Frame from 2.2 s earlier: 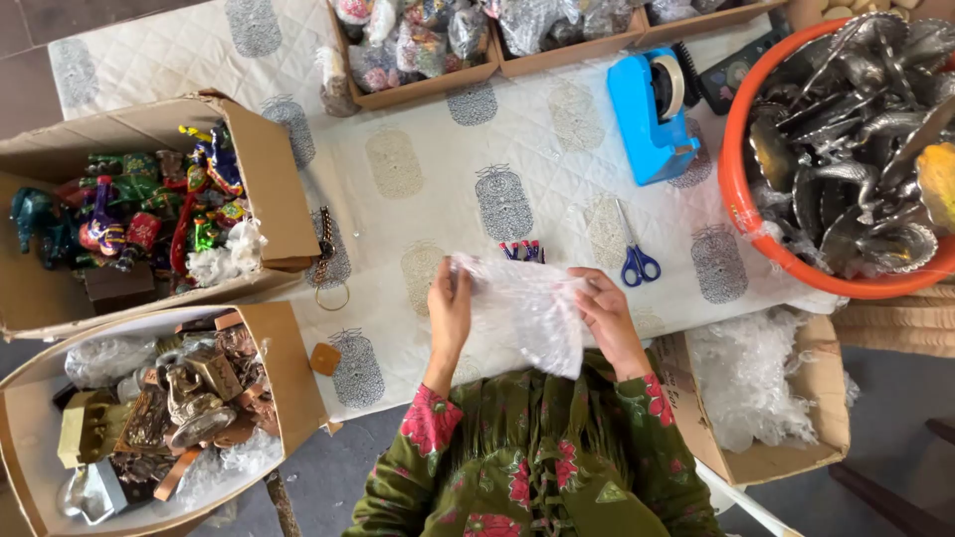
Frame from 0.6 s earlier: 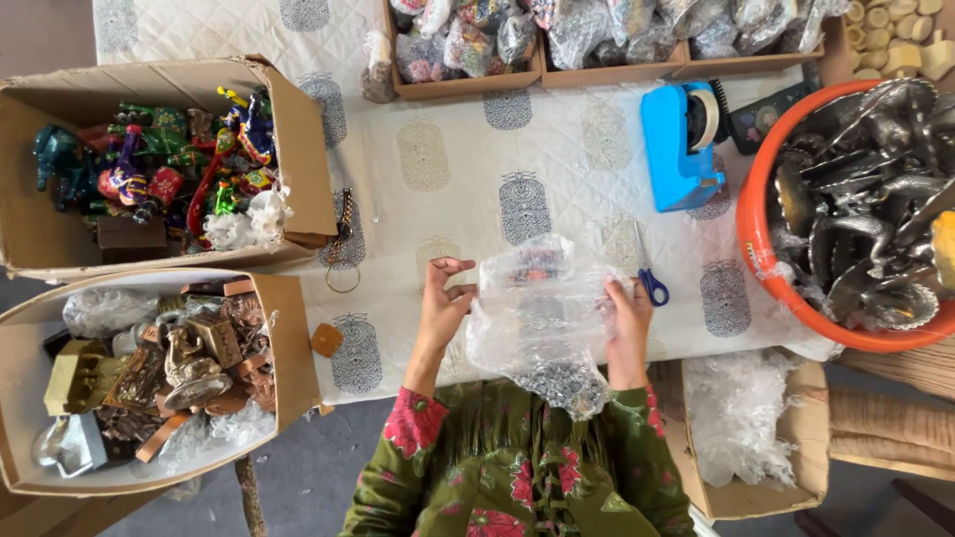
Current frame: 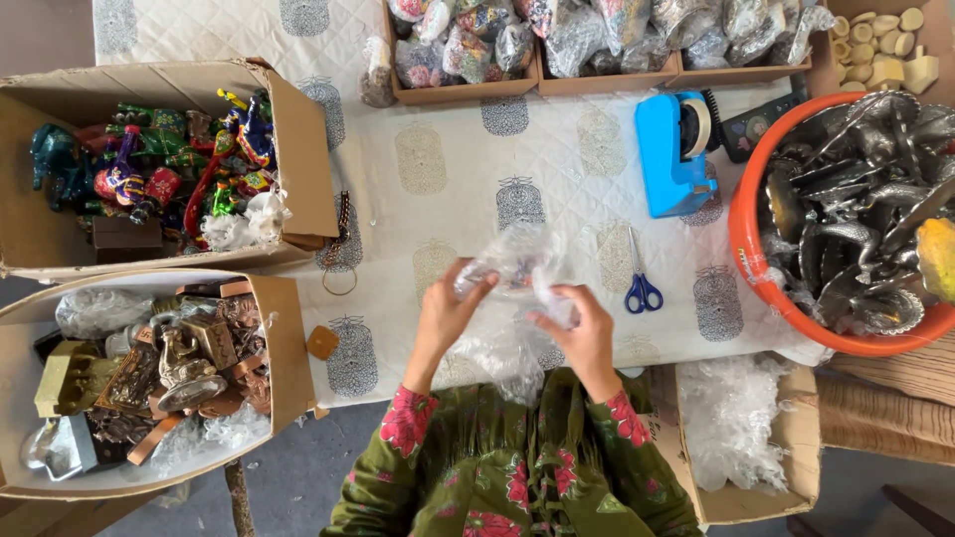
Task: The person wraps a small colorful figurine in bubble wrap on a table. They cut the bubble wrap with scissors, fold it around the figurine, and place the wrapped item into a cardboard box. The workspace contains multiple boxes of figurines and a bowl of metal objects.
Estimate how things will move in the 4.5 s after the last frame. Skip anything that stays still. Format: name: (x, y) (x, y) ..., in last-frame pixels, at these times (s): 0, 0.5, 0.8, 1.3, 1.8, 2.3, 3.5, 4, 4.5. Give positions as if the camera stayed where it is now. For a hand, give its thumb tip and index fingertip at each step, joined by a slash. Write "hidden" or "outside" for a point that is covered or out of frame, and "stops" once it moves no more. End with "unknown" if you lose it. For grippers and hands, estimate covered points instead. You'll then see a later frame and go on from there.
clear bubble wrap sheet: (515, 306) (534, 313) (523, 320) (499, 320) (533, 306) (506, 319) (523, 331) (555, 328) (519, 304)
left hand: (498, 281)/(478, 262) (460, 267)/(468, 267) (455, 279)/(443, 255) (459, 263)/(450, 240) (449, 253)/(438, 238) (411, 263)/(398, 251) (477, 281)/(463, 254) (480, 307)/(482, 296) (472, 290)/(467, 274)
right hand: (536, 309)/(556, 289) (624, 276)/(619, 280) (617, 273)/(612, 273) (565, 280)/(570, 273) (620, 261)/(619, 265) (614, 262)/(616, 260) (564, 281)/(562, 265) (590, 273)/(573, 262) (570, 281)/(579, 242)

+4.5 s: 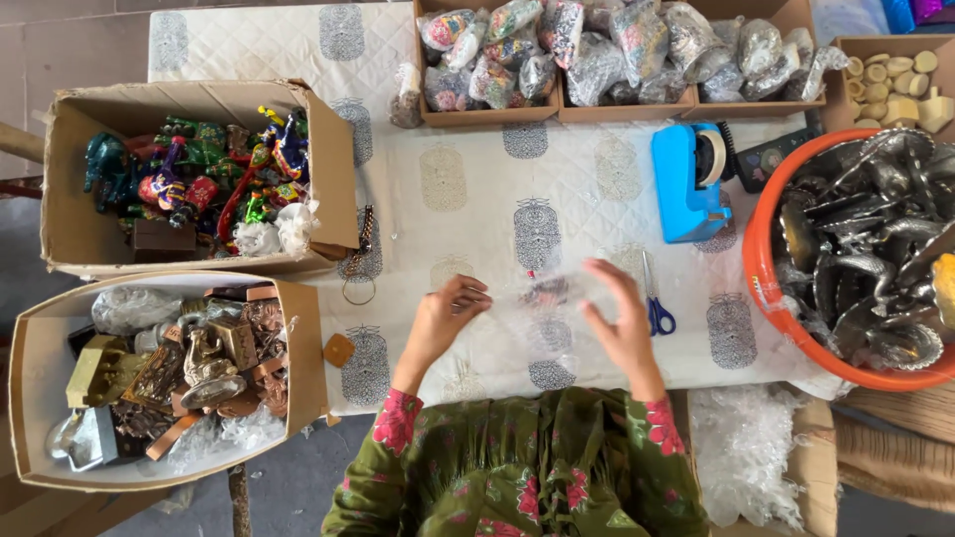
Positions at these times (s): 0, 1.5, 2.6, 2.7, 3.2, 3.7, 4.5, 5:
clear bubble wrap sheet: (530, 321) (586, 305) (576, 286) (572, 286) (565, 291) (566, 282) (560, 278) (595, 272)
left hand: (485, 305)/(481, 289) (507, 320)/(498, 305) (495, 292)/(501, 293) (496, 292)/(501, 292) (494, 295)/(495, 291) (514, 313)/(497, 278) (505, 312)/(495, 282) (452, 294)/(450, 285)
right hand: (580, 300)/(590, 262) (550, 297)/(554, 297) (527, 322)/(527, 315) (526, 325)/(526, 318) (525, 332)/(525, 327) (528, 325)/(527, 318) (538, 326)/(536, 320) (627, 297)/(623, 299)

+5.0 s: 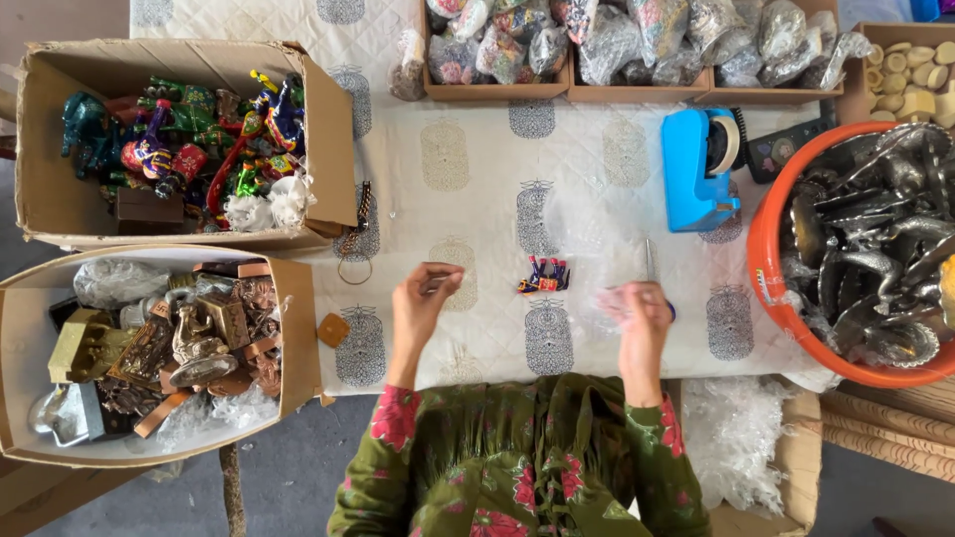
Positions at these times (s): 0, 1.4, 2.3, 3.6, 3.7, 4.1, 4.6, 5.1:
clear bubble wrap sheet: (604, 261) (546, 288) (548, 285) (551, 276) stops
left hand: (458, 278)/(456, 269) (523, 307)/(517, 302) (512, 305)/(487, 309) (230, 295)/(235, 303) (229, 298)/(225, 295) (236, 304)/(215, 286) (224, 301)/(180, 283) (263, 281)/(247, 281)
right hand: (636, 288)/(631, 289) (557, 301)/(549, 302) (551, 289)/(542, 289) (580, 305)/(577, 301) (580, 304)/(577, 300) (576, 306)/(572, 302) stops

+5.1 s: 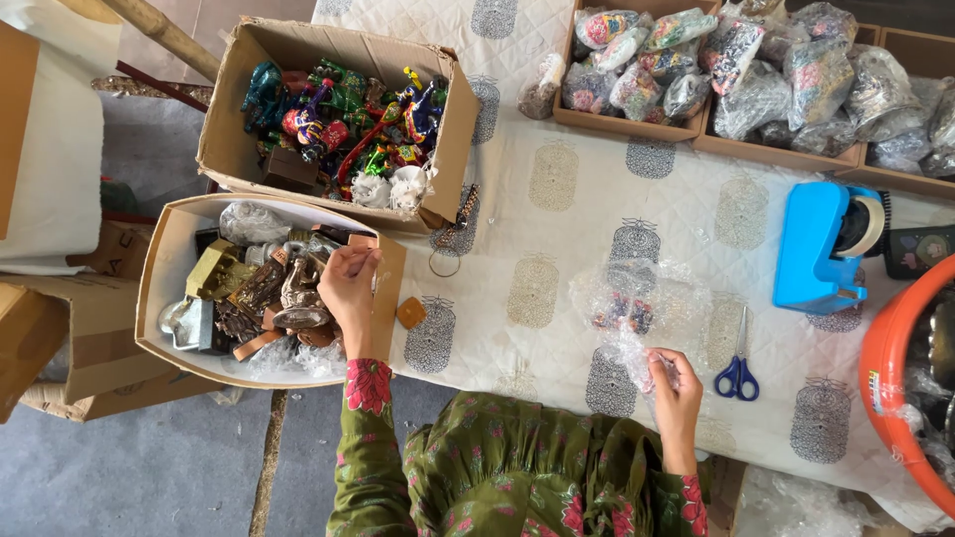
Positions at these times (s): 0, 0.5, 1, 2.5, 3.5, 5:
clear bubble wrap sheet: (639, 313) (656, 313) (670, 321) (591, 319) (649, 354) (608, 303)
left hand: (376, 253)/(364, 249) (357, 252)/(357, 256) (510, 300)/(498, 263) (533, 292)/(549, 274) (568, 324)/(568, 294) (571, 303)/(552, 275)
right hand: (654, 357)/(649, 353) (653, 358)/(650, 353) (631, 359)/(628, 354) (551, 401)/(557, 371) (757, 341)/(753, 335) (673, 323)/(686, 306)

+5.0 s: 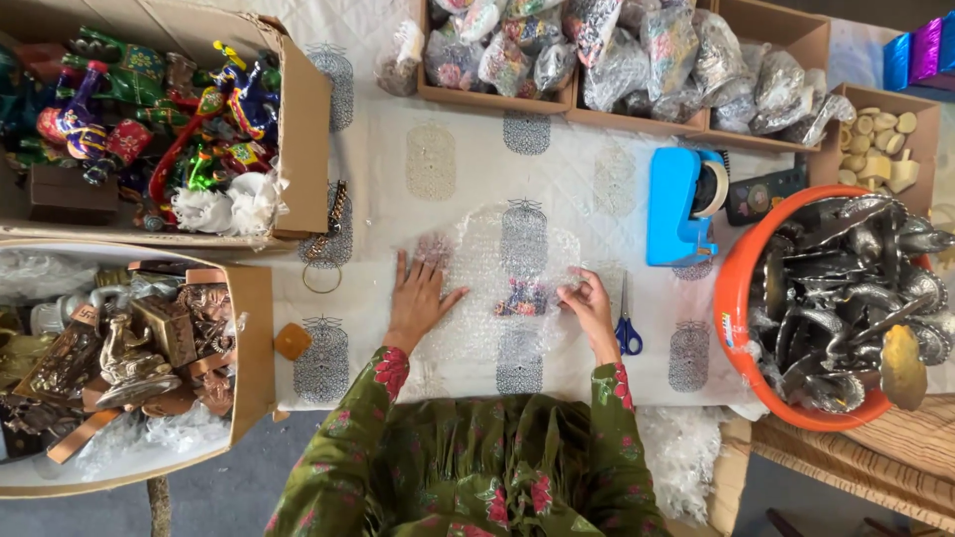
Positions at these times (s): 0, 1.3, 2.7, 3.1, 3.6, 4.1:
clear bubble wrap sheet: (500, 280) (489, 270) (464, 274) (513, 280) (531, 260) (531, 260)
small colorful elephant figurine: (522, 298) (522, 298) (557, 312) (605, 308) (561, 273) (579, 249)
left hand: (466, 288)/(440, 260) (465, 283)/(440, 249) (418, 289)/(383, 291) (479, 291)/(453, 250) (485, 262)/(450, 224) (476, 256)/(467, 234)
right hand: (560, 289)/(569, 269) (520, 300)/(558, 271) (542, 330)/(576, 299) (582, 315)/(614, 305) (543, 285)/(571, 272) (587, 271)/(615, 256)

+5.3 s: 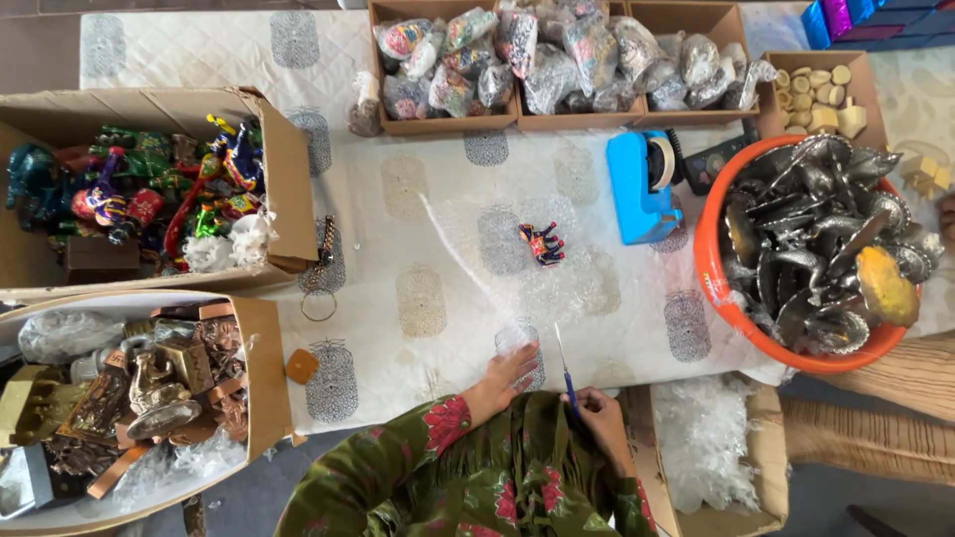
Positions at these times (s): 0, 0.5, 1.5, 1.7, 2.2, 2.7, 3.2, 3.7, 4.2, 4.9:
clear bubble wrap sheet: (515, 268) (519, 257) (510, 263) (525, 260) (524, 267) (542, 272) (539, 271) (522, 267) (511, 265) (508, 264)
blue-handled scissors: (567, 377) (568, 382) (556, 375) (559, 376) (553, 380) (555, 385) (548, 372) (539, 363) (539, 362) (535, 355)
left hand: (534, 347)/(530, 348) (556, 325)/(546, 304) (505, 357)/(499, 346) (515, 371)/(514, 347) (507, 349)/(509, 340) (508, 340)/(504, 335) (511, 344)/(506, 339) (512, 351)/(507, 338) (506, 344)/(507, 339) (506, 346)/(505, 341)
right hand: (567, 399)/(569, 404) (564, 401)/(566, 408) (560, 388)/(561, 400) (564, 391)/(567, 406) (558, 397)/(564, 412) (558, 402)/(565, 415) (546, 384)/(553, 397) (539, 376)/(541, 384) (537, 378)/(540, 383) (530, 366)/(546, 383)

